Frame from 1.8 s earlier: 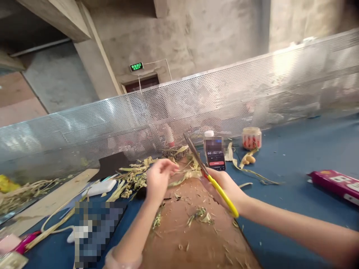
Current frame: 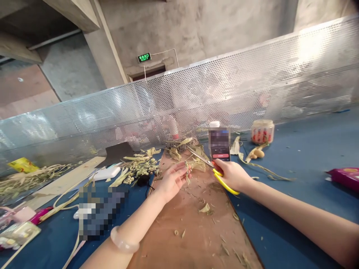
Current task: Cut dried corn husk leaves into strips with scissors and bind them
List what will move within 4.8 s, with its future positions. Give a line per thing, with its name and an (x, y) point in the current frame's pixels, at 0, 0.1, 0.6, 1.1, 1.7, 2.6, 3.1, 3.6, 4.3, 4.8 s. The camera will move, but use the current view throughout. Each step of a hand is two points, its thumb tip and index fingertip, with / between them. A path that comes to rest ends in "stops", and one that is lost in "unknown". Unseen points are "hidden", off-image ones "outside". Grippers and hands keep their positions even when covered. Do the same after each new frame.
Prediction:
small knotted corn husk piece: (187, 173) (188, 172) (187, 178) (188, 183) (189, 186) (187, 188) (187, 188) (188, 178) stops
left hand: (187, 170)/(185, 164) (187, 169)/(187, 163) (186, 171)/(185, 168) (188, 173)/(188, 171) (189, 175)/(185, 170) (190, 176)/(187, 171) (190, 176)/(188, 173) (189, 173)/(189, 167) stops
right hand: (215, 172)/(218, 173) (214, 171)/(219, 172) (211, 176)/(213, 170) (214, 176)/(216, 167) (215, 173)/(217, 168) (216, 175)/(217, 168) (215, 173)/(219, 169) (216, 166)/(219, 161) (217, 168)/(217, 164) (216, 170)/(216, 164)

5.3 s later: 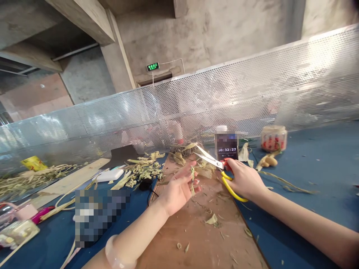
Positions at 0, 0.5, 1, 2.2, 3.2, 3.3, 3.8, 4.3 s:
scissors with red and yellow handles: (222, 167) (222, 169) (222, 169) (222, 169) (220, 170) (218, 176) (215, 182) (216, 179)
small knotted corn husk piece: (192, 179) (190, 175) (189, 175) (188, 175) (181, 168) (180, 171) (183, 186) (181, 177)
left hand: (192, 176)/(193, 163) (189, 173)/(188, 159) (189, 173)/(187, 158) (189, 172)/(187, 160) (183, 169)/(182, 159) (183, 172)/(181, 163) (188, 180)/(187, 173) (181, 173)/(181, 168)
right hand: (223, 175)/(228, 171) (224, 177)/(228, 173) (224, 177)/(228, 174) (224, 176)/(227, 169) (224, 177)/(226, 169) (223, 181)/(224, 174) (221, 183)/(224, 180) (221, 181)/(223, 176)

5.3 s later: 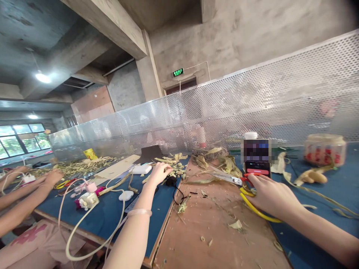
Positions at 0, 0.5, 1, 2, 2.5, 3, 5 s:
scissors with red and yellow handles: (241, 183) (241, 185) (240, 185) (240, 185) (242, 177) (243, 183) (250, 173)
bound corn husk bundle with pale knob: hidden hidden hidden (175, 168) (202, 167) (204, 165) (196, 164)
small black object with cord: (171, 181) (170, 180) (160, 183) (140, 188) hidden hidden hidden
left hand: (171, 169)/(170, 170) (175, 185)/(174, 178) (155, 172)/(155, 173) (174, 171)/(174, 166) (202, 169)/(202, 164) (207, 172)/(206, 166) (199, 167)/(199, 163)
right hand: (245, 190)/(248, 183) (245, 191)/(247, 184) (244, 190)/(246, 184) (244, 191)/(246, 185) (247, 186)/(248, 180) (247, 190)/(248, 186) (249, 182)/(236, 173)

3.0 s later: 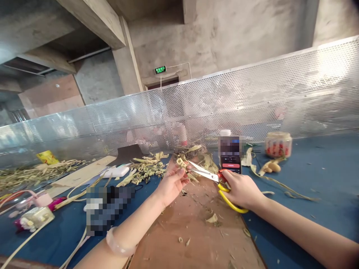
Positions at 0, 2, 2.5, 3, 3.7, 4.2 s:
scissors with red and yellow handles: (219, 179) (224, 169) (220, 178) (215, 187) (212, 188) (211, 188)
bound corn husk bundle with pale knob: (182, 164) (175, 163) (176, 163) (166, 159) (173, 163) (174, 163)
left hand: (186, 171)/(185, 165) (178, 166)/(178, 162) (179, 167)/(179, 162) (172, 162)/(170, 160) (180, 167)/(177, 164) (181, 167)/(178, 164)
right hand: (222, 186)/(223, 182) (224, 178)/(212, 170) unknown

